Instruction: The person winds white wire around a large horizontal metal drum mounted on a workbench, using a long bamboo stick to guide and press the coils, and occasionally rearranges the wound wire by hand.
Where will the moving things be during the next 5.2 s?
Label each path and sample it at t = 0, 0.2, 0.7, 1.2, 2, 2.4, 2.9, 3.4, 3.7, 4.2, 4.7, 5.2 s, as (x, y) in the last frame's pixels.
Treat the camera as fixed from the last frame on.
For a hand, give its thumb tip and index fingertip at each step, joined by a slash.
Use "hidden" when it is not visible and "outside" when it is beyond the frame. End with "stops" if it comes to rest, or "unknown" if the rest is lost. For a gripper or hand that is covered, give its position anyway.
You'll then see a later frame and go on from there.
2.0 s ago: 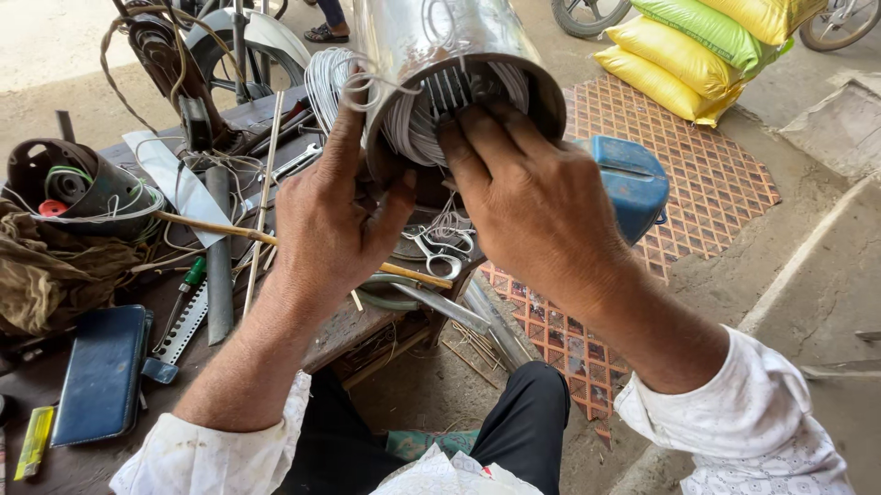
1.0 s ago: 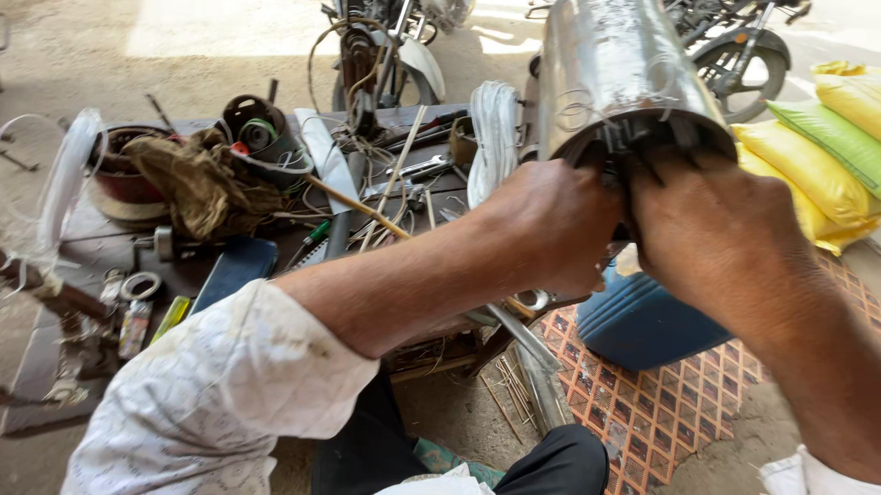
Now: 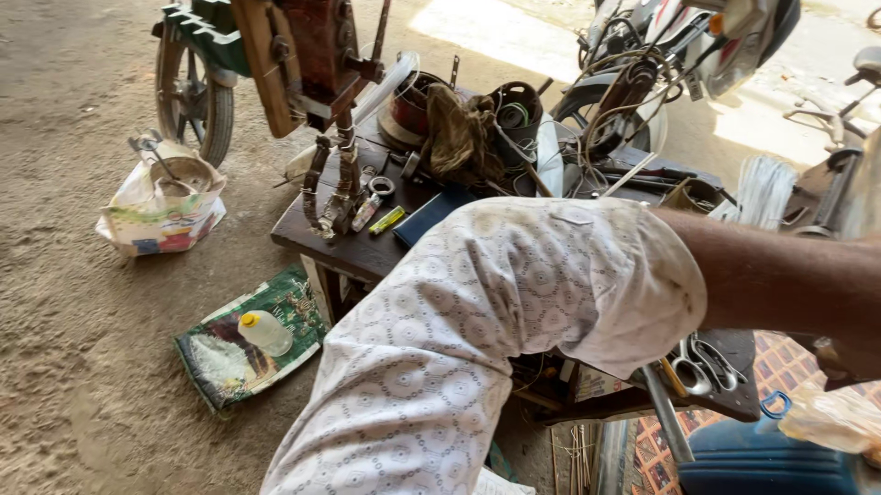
left hand: (825, 329)/(839, 334) (820, 331)/(835, 335) (817, 325)/(835, 332) (846, 313)/(843, 310) (834, 300)/(876, 291) (875, 334)/(867, 316) (879, 350)/outside (830, 323)/(857, 312) (843, 323)/outside (864, 332)/(862, 299) (837, 313)/(852, 298) (834, 319)/outside
right hand: (610, 301)/(617, 275) (551, 302)/(555, 275) (497, 328)/(499, 302) (598, 304)/(605, 278) outside outside (868, 342)/(880, 334) outside (861, 321)/outside outside outside outside

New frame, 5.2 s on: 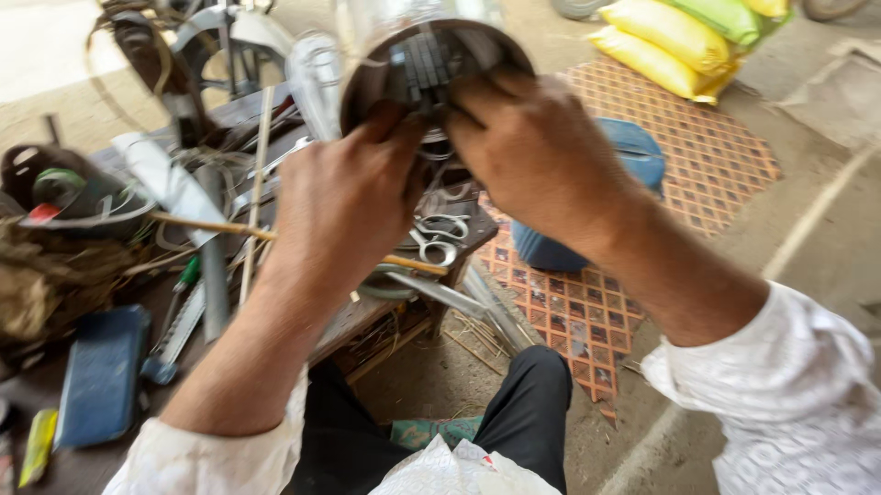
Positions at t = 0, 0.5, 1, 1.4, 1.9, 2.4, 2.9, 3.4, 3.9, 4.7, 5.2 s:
long bamboo stick: (267, 235) (267, 235) (267, 235) (267, 235) (267, 235) (267, 235) (267, 235) (267, 235) (285, 253) (391, 309) (412, 338)
left hand: (416, 162)/(419, 116) (410, 164)/(417, 126) (418, 161)/(422, 119) (420, 165)/(424, 124) (436, 201)/(429, 123) (428, 180)/(439, 130) (405, 184)/(423, 162) (307, 237)/(292, 208) (339, 309)/(327, 289) (212, 247)/(270, 248) (350, 274)/(395, 252)
right hand: (463, 136)/(454, 119) (459, 146)/(449, 126) (476, 151)/(451, 125) (480, 149)/(453, 119) (493, 207)/(503, 167) (480, 153)/(473, 106) (469, 165)/(471, 152) (471, 305)/(471, 276) (411, 280)/(412, 258) (521, 285)/(523, 268) (684, 355)/(654, 314)

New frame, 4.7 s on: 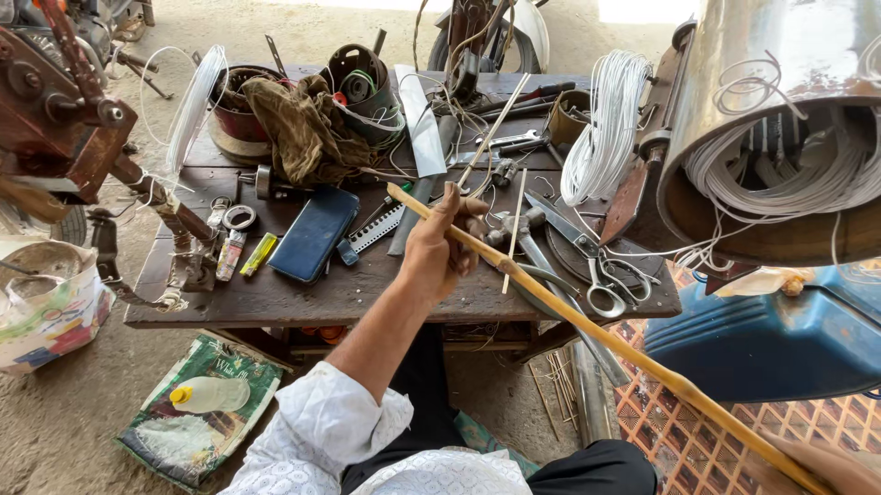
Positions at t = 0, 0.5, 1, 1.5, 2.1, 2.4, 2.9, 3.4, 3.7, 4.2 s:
long bamboo stick: (606, 338) (745, 424) outside (848, 432) outside outside outside outside outside outside
left hand: (450, 190)/(485, 214) (585, 284)/(616, 285) (666, 205)/(636, 103) (674, 176)/(669, 95) (688, 187)/(684, 61) (688, 179)/(691, 88) (692, 168)/(694, 97) (704, 163)/(684, 58) (675, 149)/(677, 77) (683, 151)/(685, 69)
right hand: (722, 393)/(731, 377) outside outside outside/(829, 282) outside/(854, 333) outside outside outside outside outside

